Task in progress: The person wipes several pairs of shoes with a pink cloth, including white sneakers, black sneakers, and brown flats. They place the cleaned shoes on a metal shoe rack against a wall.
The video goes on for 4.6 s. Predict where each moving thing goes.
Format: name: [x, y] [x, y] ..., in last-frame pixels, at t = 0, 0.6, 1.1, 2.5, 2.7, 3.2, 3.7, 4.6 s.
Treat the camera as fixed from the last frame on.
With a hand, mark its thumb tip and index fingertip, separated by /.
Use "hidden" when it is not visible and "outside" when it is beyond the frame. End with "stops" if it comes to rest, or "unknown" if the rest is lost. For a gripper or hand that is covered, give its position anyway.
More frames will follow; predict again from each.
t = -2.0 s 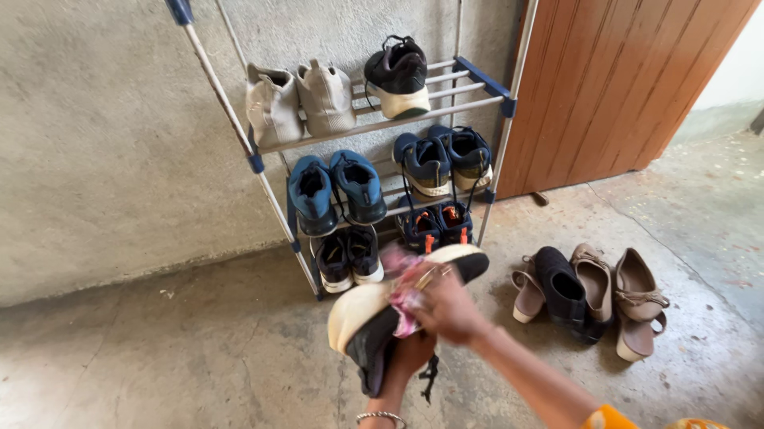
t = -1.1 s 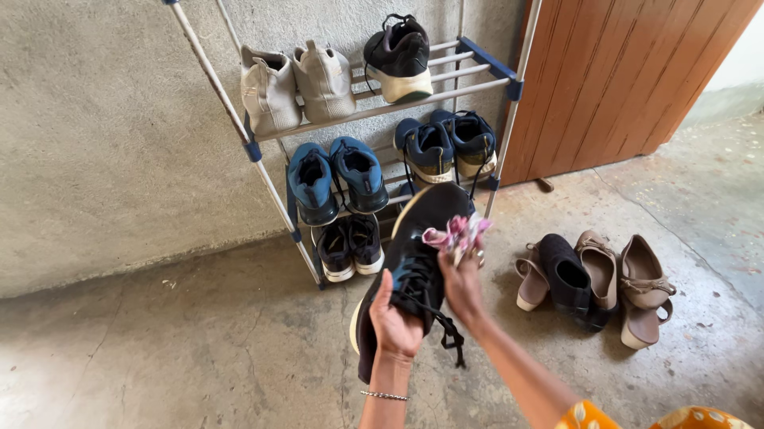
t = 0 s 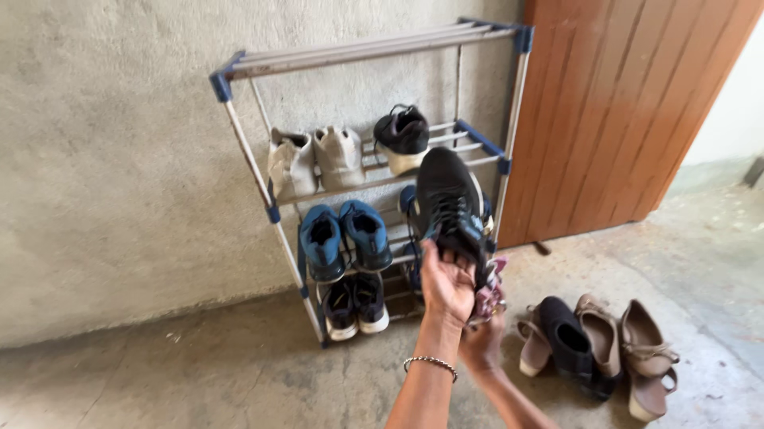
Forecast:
pink cloth: [488, 294] [528, 178] [510, 150] [502, 167] [539, 224] [625, 357] [604, 352] [579, 294]
black sneaker with white sole: [450, 212] [488, 163] [476, 142] [481, 137] stops
black sneaker with white sole: [402, 138] [402, 138] [414, 137] [429, 144] stops
black slip-on shoe: [566, 338] [566, 338] [566, 338] [566, 338] [566, 338] [566, 338] [566, 338] [552, 269]
left hand: [426, 244]/[451, 228] [434, 207]/[411, 186] [446, 149]/[389, 144] [446, 167]/[415, 146] [470, 212]/[453, 187] [567, 377]/[563, 343] [597, 377]/[590, 348] [537, 277]/[531, 272]
right hand: [449, 311]/[471, 291] [490, 201]/[512, 186] [475, 171]/[495, 156] [489, 181]/[495, 169] [529, 234]/[533, 225] [628, 361]/[624, 348] [595, 364]/[605, 357] [576, 295]/[579, 292]

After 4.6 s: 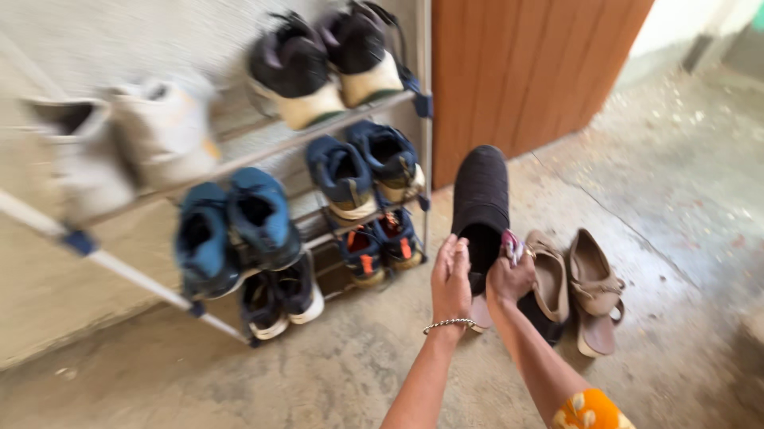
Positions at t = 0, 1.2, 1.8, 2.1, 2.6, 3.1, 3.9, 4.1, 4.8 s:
pink cloth: [512, 247] [303, 331] [334, 311] [307, 370] [295, 397] [276, 410] [326, 360] [315, 365] outside
black slip-on shoe: [481, 214] [290, 415] [319, 391] [302, 408] [320, 395] [312, 414] [317, 385] [319, 392] [321, 419]
left hand: [459, 247]/[453, 234] [231, 428]/[296, 366] [281, 400]/[330, 360] [233, 422]/[306, 356] [249, 406]/[322, 362] [253, 419]/[318, 375] [299, 390]/[312, 360] [360, 389]/[358, 353] [361, 421]/[361, 403]
right hand: [509, 249]/[512, 244] [313, 378]/[291, 332] [333, 363]/[318, 316] [320, 424]/[297, 393] outside/[277, 423] outside/[265, 428] [339, 389]/[310, 380] [339, 399]/[316, 379] outside

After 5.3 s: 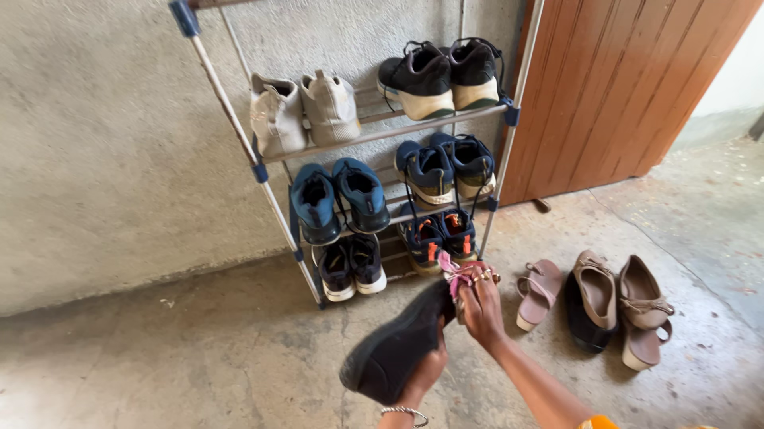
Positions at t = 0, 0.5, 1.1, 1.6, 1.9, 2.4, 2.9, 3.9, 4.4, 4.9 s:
pink cloth: [455, 274] [488, 260] [452, 258] [446, 248] [468, 252] [429, 278] [414, 288] [423, 300] [423, 294] [389, 312]
black slip-on shoe: [403, 340] [411, 328] [400, 335] [407, 322] [420, 307] [416, 317] [406, 311] [386, 305] [384, 317] [412, 326]
left hand: [441, 323]/[440, 316] [436, 314]/[443, 307] [408, 320]/[409, 310] [386, 302]/[398, 295] [390, 293]/[424, 280] [385, 301]/[424, 283] [371, 302]/[400, 283] [371, 310]/[398, 289] [365, 308]/[386, 289] [373, 317]/[413, 297]
right hand: [457, 289]/[456, 282] [488, 262]/[485, 266] [465, 263]/[457, 262] [445, 268]/[436, 263] [474, 266]/[462, 263] [440, 292]/[430, 279] [417, 318]/[409, 297] [425, 296]/[418, 320] [422, 291]/[420, 298] [409, 333]/[393, 318]

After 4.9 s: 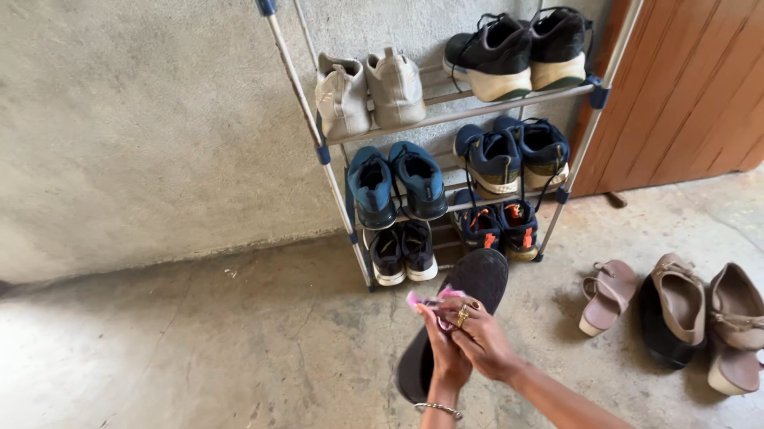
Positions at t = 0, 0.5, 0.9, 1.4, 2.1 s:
pink cloth: [433, 304] [438, 283] [471, 256] [492, 238] [497, 302]
black slip-on shoe: [456, 319] [448, 315] [456, 316] [455, 297] [455, 290]
left hand: [416, 306]/[458, 289] [411, 301]/[450, 284] [421, 294]/[474, 277] [404, 285]/[458, 267] [403, 290]/[445, 268]
right hand: [454, 327]/[438, 310] [451, 308]/[439, 297] [465, 285]/[454, 272] [496, 270]/[486, 254] [493, 316]/[485, 308]

